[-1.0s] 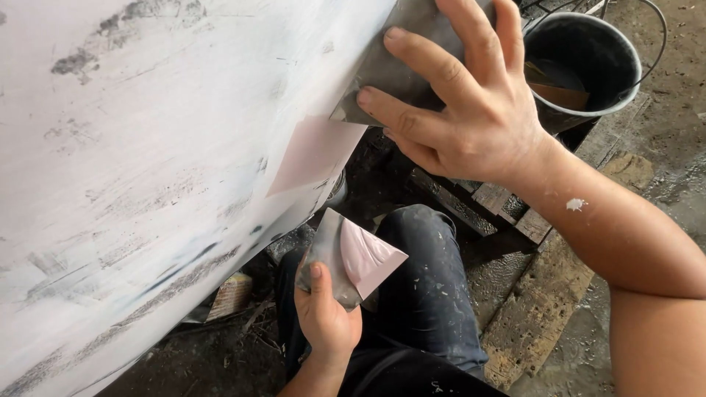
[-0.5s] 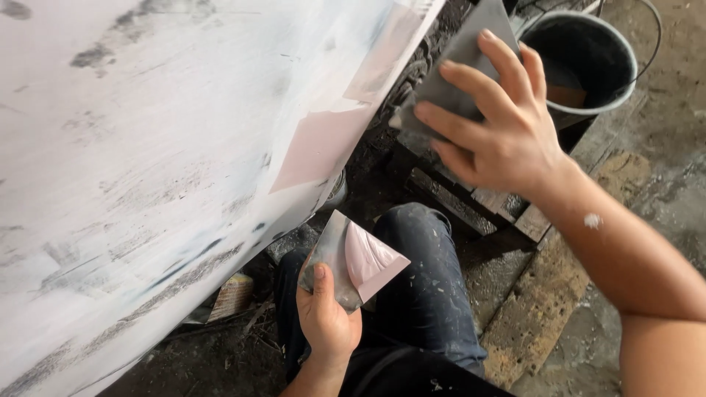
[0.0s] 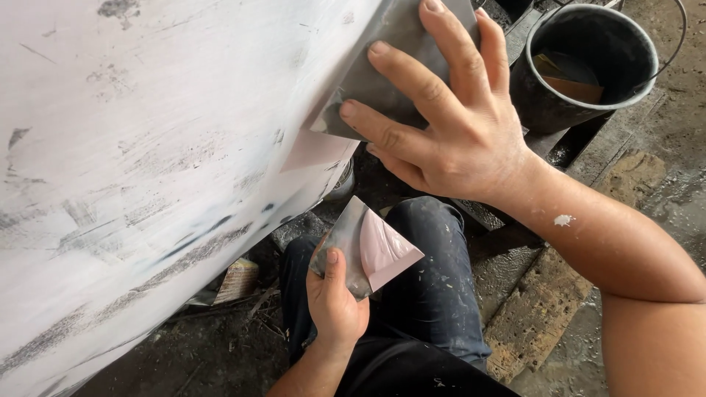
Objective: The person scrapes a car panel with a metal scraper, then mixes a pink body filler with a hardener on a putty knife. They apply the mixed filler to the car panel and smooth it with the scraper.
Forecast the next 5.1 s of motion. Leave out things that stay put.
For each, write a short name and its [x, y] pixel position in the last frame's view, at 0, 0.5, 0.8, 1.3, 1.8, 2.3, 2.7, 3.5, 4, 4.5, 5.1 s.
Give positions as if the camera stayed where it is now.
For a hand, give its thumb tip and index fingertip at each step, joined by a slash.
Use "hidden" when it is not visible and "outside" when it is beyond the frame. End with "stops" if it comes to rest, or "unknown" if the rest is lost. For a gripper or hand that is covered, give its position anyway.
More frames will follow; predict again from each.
wide metal scraper: [395, 73] [429, 70] [441, 162] [459, 189] [461, 218] [482, 201] [484, 183] [473, 47] [457, 55] [484, 61] outside
putty knife with pink filler: [364, 246] [366, 245] [372, 229] [413, 209] [409, 209] [388, 204] [377, 236] [370, 261] [378, 262] stops
left hand: [332, 251]/[349, 229] [334, 250]/[351, 228] [337, 236]/[350, 204] [411, 223]/[410, 194] [394, 210]/[398, 186] [358, 206]/[364, 178] [334, 241]/[345, 204] [338, 248]/[351, 241] [347, 248]/[361, 241] stops
right hand: [391, 147]/[352, 115] [416, 128]/[386, 107] [458, 214]/[437, 173] [449, 236]/[439, 202] [450, 269]/[438, 242] [466, 249]/[468, 213] [481, 221]/[478, 183] [464, 97]/[431, 85] [450, 115]/[410, 99] [464, 106]/[437, 101] [525, 35]/[483, 8]

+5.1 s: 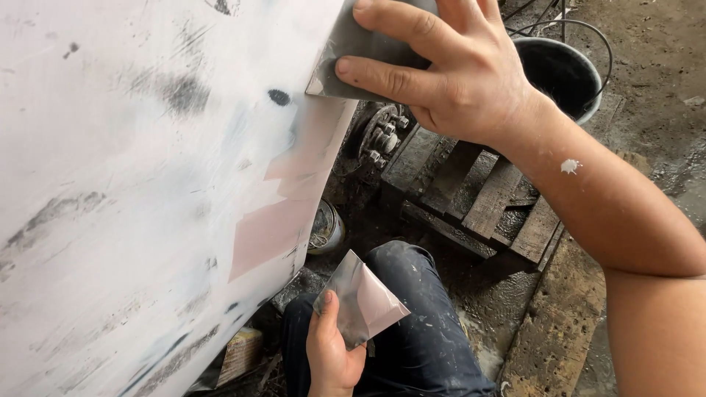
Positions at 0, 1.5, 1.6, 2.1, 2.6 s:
wide metal scraper: [370, 46] hidden [405, 7] [360, 40] [391, 63]

